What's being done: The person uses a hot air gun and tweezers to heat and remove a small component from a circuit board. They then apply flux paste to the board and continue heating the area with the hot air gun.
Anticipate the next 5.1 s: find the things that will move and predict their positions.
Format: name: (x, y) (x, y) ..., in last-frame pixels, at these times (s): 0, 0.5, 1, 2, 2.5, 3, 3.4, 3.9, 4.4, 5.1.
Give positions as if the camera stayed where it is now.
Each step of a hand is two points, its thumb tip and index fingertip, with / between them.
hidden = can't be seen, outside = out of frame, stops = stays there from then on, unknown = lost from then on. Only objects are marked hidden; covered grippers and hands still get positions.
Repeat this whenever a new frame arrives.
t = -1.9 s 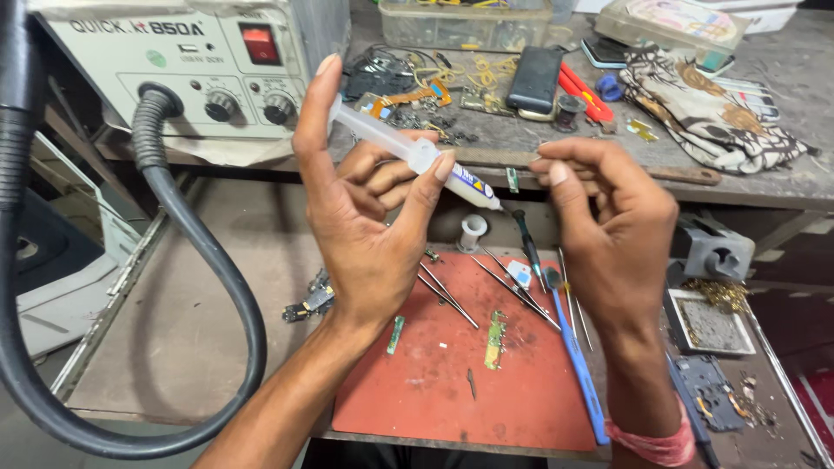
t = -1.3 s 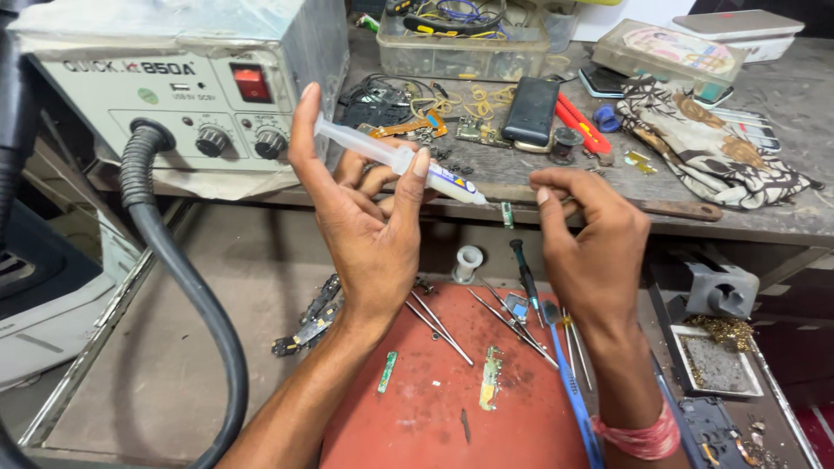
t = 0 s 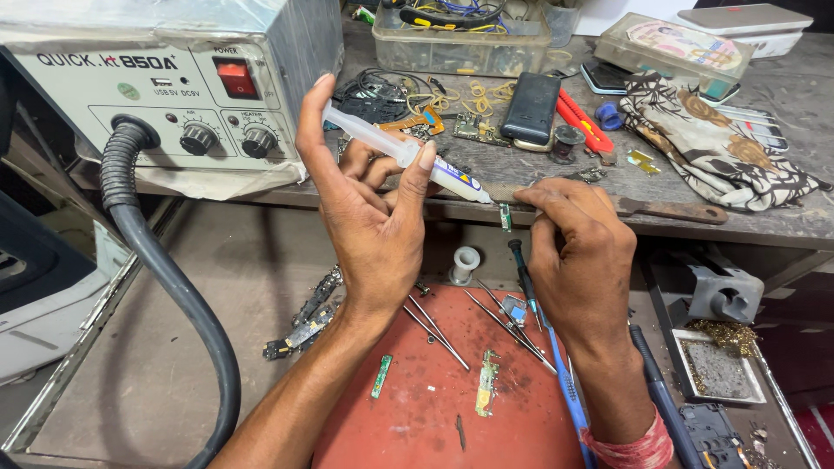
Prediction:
left hand: (427, 153)/(327, 95) (432, 153)/(330, 97) (431, 154)/(336, 99) (433, 156)/(340, 99) (435, 154)/(341, 101) (437, 153)/(343, 100) (437, 152)/(343, 100) (438, 152)/(343, 101) (441, 157)/(345, 105) (441, 160)/(349, 107)

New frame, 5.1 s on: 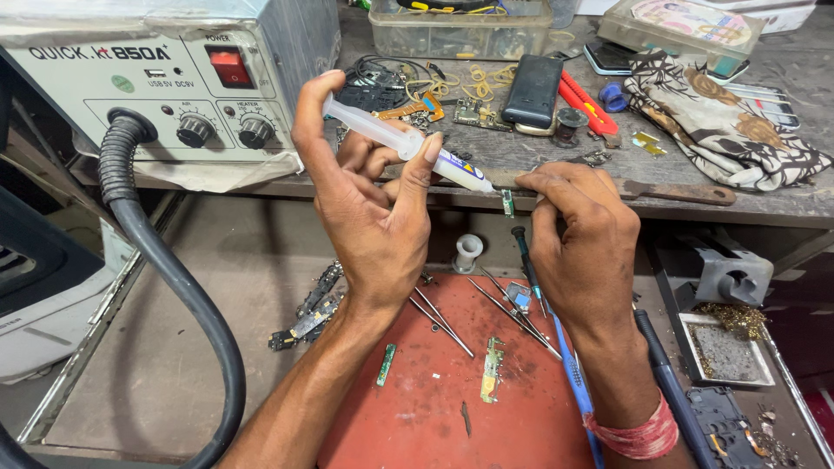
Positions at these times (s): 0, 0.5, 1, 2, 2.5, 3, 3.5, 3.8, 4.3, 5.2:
white flux syringe: (410, 146) (411, 139) (410, 147) (584, 312) (624, 356) stops
black metal tweezers: (440, 320) (440, 320) (440, 320) (440, 320) (440, 320) (449, 331) (463, 286) (468, 298) (448, 260) outside
left hand: (435, 144)/(339, 91) (436, 136)/(340, 87) (436, 143)/(338, 94) (587, 329)/(614, 237) (511, 367)/(576, 329) (425, 344)/(444, 329) (458, 290)/(463, 274) (463, 282)/(466, 264) (412, 267)/(417, 275) (37, 106)/outside
right hand: (547, 194)/(524, 175) (547, 196)/(524, 176) (545, 195)/(523, 176) (628, 258)/(592, 302) (603, 335)/(605, 330) (593, 330)/(599, 313) (496, 325)/(485, 294) (473, 317)/(463, 317) (442, 274)/(442, 278) (221, 76)/outside

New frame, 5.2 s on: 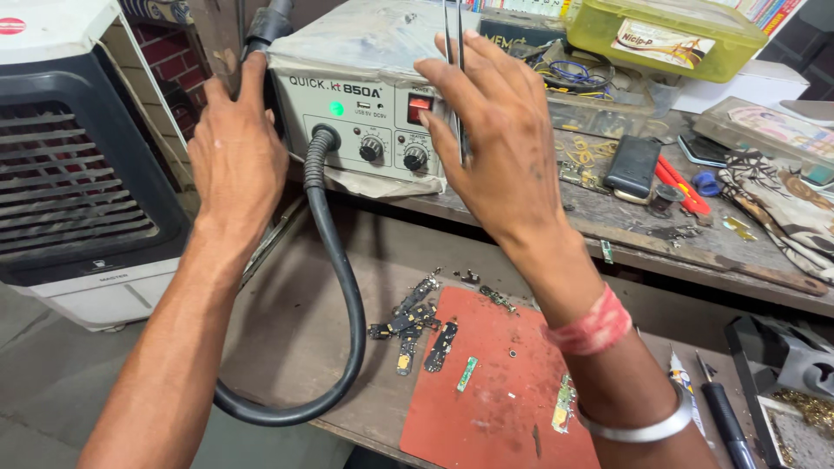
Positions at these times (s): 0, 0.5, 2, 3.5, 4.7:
black metal tweezers: (456, 72) (427, 66) (433, 79) (558, 116) (778, 124)
black hot air gun with hose: (258, 65) (256, 46) (255, 39) (494, 103) (596, 65)
left hand: (268, 116)/(253, 52) (267, 106)/(254, 49) (257, 61)/(256, 7) (466, 141)/(502, 107) (600, 45)/(578, 47)
right hand: (428, 117)/(426, 61) (404, 113)/(400, 60) (416, 106)/(404, 67) (504, 147)/(524, 103) (707, 113)/(700, 87)

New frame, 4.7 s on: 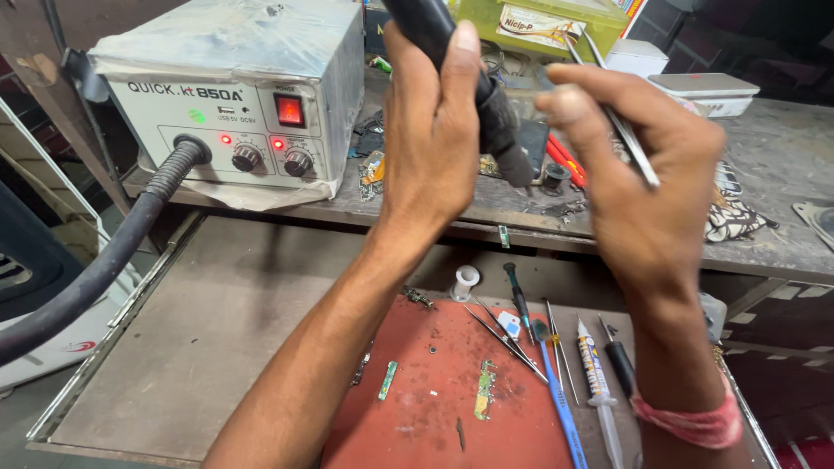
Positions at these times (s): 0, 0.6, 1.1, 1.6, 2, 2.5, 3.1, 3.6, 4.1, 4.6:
black metal tweezers: (612, 111) (664, 237) (627, 239) (619, 249) (618, 256) (605, 256) (597, 246) (590, 242) stops
black hot air gun with hose: (450, 59) (448, 77) (460, 74) (465, 76) (467, 75) stops
left hand: (461, 38)/(447, 40) (465, 62)/(438, 55) (477, 71)/(447, 63) (483, 68)/(449, 59) (482, 67)/(453, 57) (486, 73)/(461, 52) (487, 75)/(464, 55) stops
right hand: (563, 102)/(557, 76) (651, 216)/(632, 206) (605, 224)/(601, 223) (584, 232)/(593, 233) (580, 244)/(596, 236) (572, 250)/(581, 238) (576, 247)/(578, 231) (574, 250)/(570, 232) (581, 247)/(574, 232) (582, 248)/(578, 232)

